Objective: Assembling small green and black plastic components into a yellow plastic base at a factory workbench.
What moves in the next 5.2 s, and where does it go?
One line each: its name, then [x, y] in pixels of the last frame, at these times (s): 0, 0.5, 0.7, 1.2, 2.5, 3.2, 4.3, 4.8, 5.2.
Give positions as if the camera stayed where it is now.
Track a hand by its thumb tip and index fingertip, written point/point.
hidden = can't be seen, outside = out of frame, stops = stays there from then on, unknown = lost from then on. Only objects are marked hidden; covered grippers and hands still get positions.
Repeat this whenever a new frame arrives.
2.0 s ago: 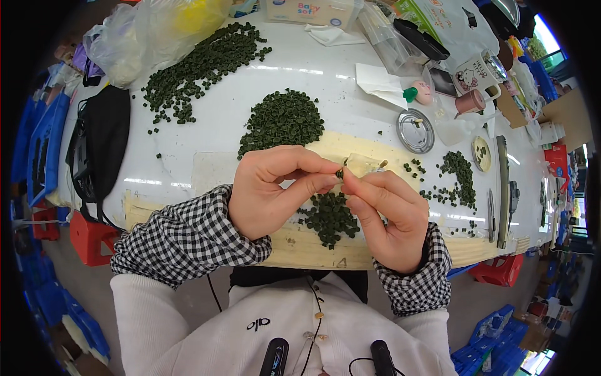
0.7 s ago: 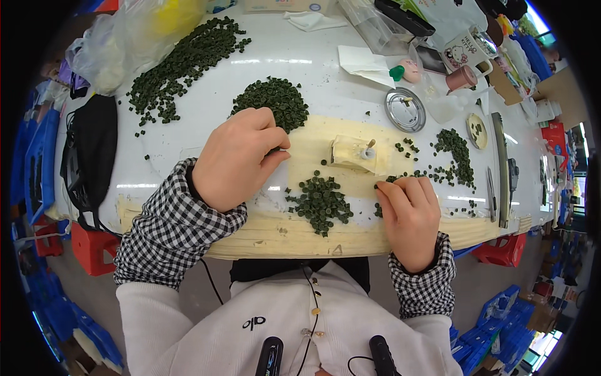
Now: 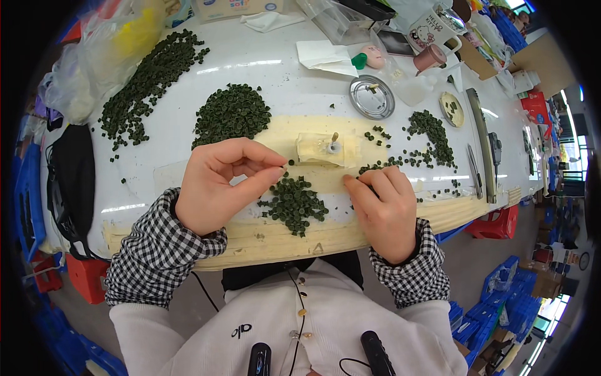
small dark green plastic shell: [285, 169] [290, 181] [292, 182] [286, 170] [292, 175] [288, 168] stops
tiny dark round insert: hidden hidden [353, 185] [299, 164] [298, 173] hidden hidden hidden hidden
left hand: [273, 175]/[279, 164] [280, 188]/[285, 176] [280, 188]/[286, 176] [274, 172]/[284, 162] [279, 185]/[281, 170] [271, 176]/[278, 161] [270, 177]/[277, 162] stops
right hand: [360, 198]/[355, 179] [359, 194]/[360, 186] [361, 191]/[367, 187] [313, 184]/[305, 167] [306, 182]/[303, 169] [303, 191]/[290, 166] [304, 189]/[289, 163] [302, 192]/[287, 169] [344, 163]/[343, 134]

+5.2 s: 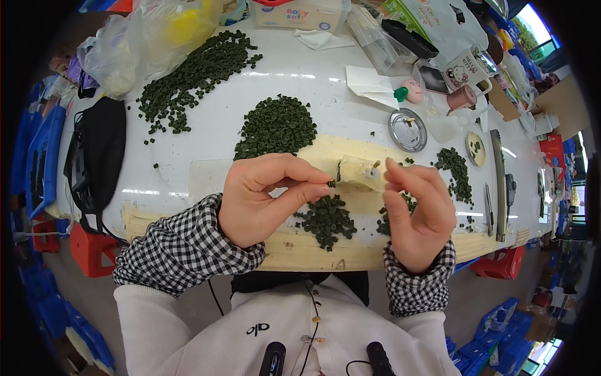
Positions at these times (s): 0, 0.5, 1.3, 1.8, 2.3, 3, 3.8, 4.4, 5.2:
translucent squeeze bottle: [445, 128] [445, 128] [445, 128] [445, 128] [445, 128] [445, 128] [445, 128] [445, 128] [437, 181]
thin needle applicator with tan handle: [376, 165] [375, 164] [357, 192] [380, 167] stops
small dark green plastic shell: [332, 183] [333, 185] [336, 194] [335, 191] [334, 183] [331, 184] [331, 200] hidden hidden
left hand: [314, 191]/[324, 182] [318, 194]/[327, 184] [319, 198]/[330, 190] [317, 196]/[330, 188] [316, 191]/[327, 180] [316, 191]/[327, 181] [317, 206]/[322, 197] [310, 190]/[318, 184] [307, 183]/[315, 178]
right hand: [383, 189]/[388, 163] [389, 171]/[395, 164] [367, 186]/[368, 182] [390, 167]/[397, 165] [356, 215]/[350, 183] [344, 215]/[334, 185] [401, 197]/[403, 180] [444, 132]/[457, 121] [449, 191]/[442, 168]

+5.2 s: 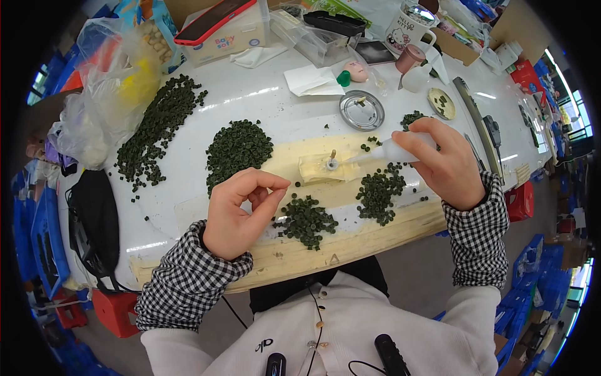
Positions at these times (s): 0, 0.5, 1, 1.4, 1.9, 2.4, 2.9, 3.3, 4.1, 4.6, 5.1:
translucent squeeze bottle: [402, 149] [403, 149] [404, 149] [419, 96] [400, 95] stops
small dark green plastic shell: hidden hidden hidden hidden hidden hidden [261, 168] [270, 172] [286, 192] [295, 195] [296, 195]
tiny dark round insert: hidden hidden hidden hidden hidden hidden hidden [311, 183] [303, 191] [305, 188] [300, 193]
right hand: [421, 155]/[402, 136] [425, 154]/[403, 133] [422, 150]/[406, 134] [418, 109]/[423, 93] [414, 102]/[423, 89] [364, 200]/[368, 200] [368, 198]/[366, 193] [328, 193]/[319, 180] [315, 193]/[309, 183] [313, 190]/[307, 180] [309, 198]/[303, 187]

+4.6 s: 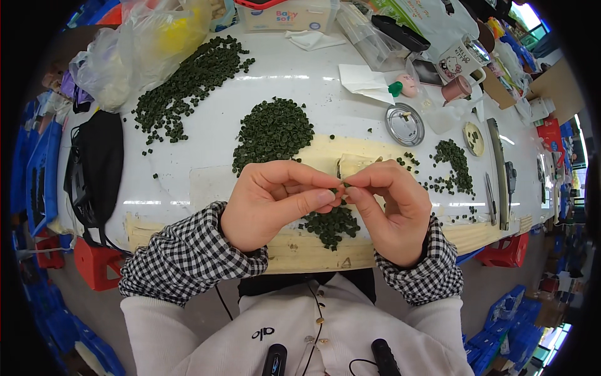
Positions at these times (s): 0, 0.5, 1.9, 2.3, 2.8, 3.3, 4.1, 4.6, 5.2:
small dark green plastic shell: [334, 191] [335, 191] [330, 180] [328, 183] [330, 181] [329, 180] [329, 179] [329, 183] [329, 185]
left hand: [321, 196]/[330, 181] [321, 198]/[325, 187] [309, 191]/[321, 181] stops
right hand: [353, 190]/[351, 179] [347, 197]/[347, 185] [342, 205]/[331, 181] [340, 208]/[329, 184] [346, 204]/[335, 180] [346, 206]/[334, 183] [355, 201]/[347, 176] [368, 194]/[363, 170] [343, 211]/[333, 184]

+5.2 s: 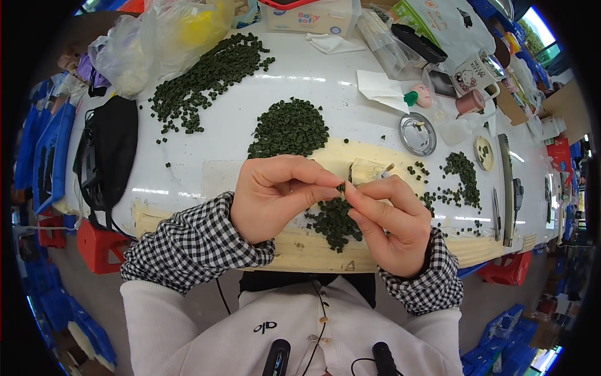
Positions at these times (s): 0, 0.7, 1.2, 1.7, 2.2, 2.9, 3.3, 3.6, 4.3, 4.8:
thin needle applicator with tan handle: [389, 168] [389, 168] [393, 170] [369, 202] [363, 202] [365, 201] [364, 201] [368, 199] [385, 165] [385, 168]
small dark green plastic shell: [341, 187] [341, 186] [342, 188] [347, 202] [346, 203] [345, 201] [345, 201] [346, 201] [336, 186] [341, 188]
left hand: [322, 193]/[335, 183] [321, 191]/[333, 183] [322, 194]/[334, 185] [329, 206]/[342, 196] [330, 208]/[344, 196] [329, 206]/[342, 194] [328, 207]/[342, 195] [329, 207]/[342, 195] [324, 192]/[331, 181] [324, 195]/[335, 184]
right hand: [352, 213]/[345, 186] [395, 191]/[404, 164] [402, 176]/[410, 165] [371, 198]/[382, 187] [366, 198]/[378, 188] [375, 201]/[380, 191] [366, 200]/[379, 190] [379, 193]/[385, 184] [391, 172]/[401, 161] [362, 224]/[353, 192]

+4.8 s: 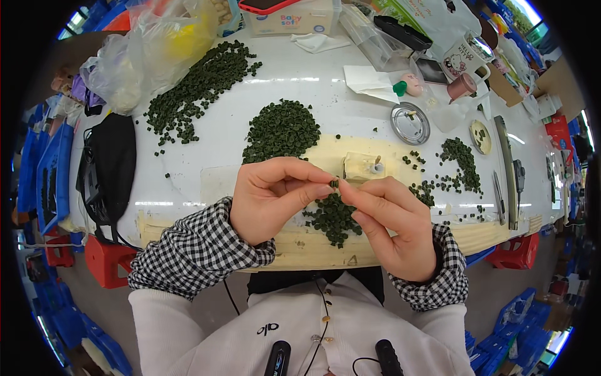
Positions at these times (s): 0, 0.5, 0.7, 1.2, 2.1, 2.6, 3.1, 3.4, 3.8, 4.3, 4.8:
small dark green plastic shell: [334, 183] [336, 189] [326, 203] hidden hidden hidden hidden hidden hidden hidden hidden
left hand: [318, 192]/[328, 179] [321, 195]/[331, 187] [312, 203]/[319, 197] [302, 166]/[306, 157] [328, 199]/[338, 190] [330, 207]/[339, 197] [327, 208]/[337, 194] [326, 209]/[338, 195] [324, 210]/[336, 196] [327, 196]/[337, 184] [327, 195]/[336, 179]
right hand: [358, 218]/[346, 186] [381, 209]/[374, 179] [396, 216]/[400, 207] [390, 222]/[396, 216] [361, 214]/[361, 197] [352, 211]/[354, 199] [352, 207]/[354, 196] [352, 206]/[354, 194] [350, 205]/[352, 195] [350, 208]/[347, 190] [350, 211]/[345, 189]

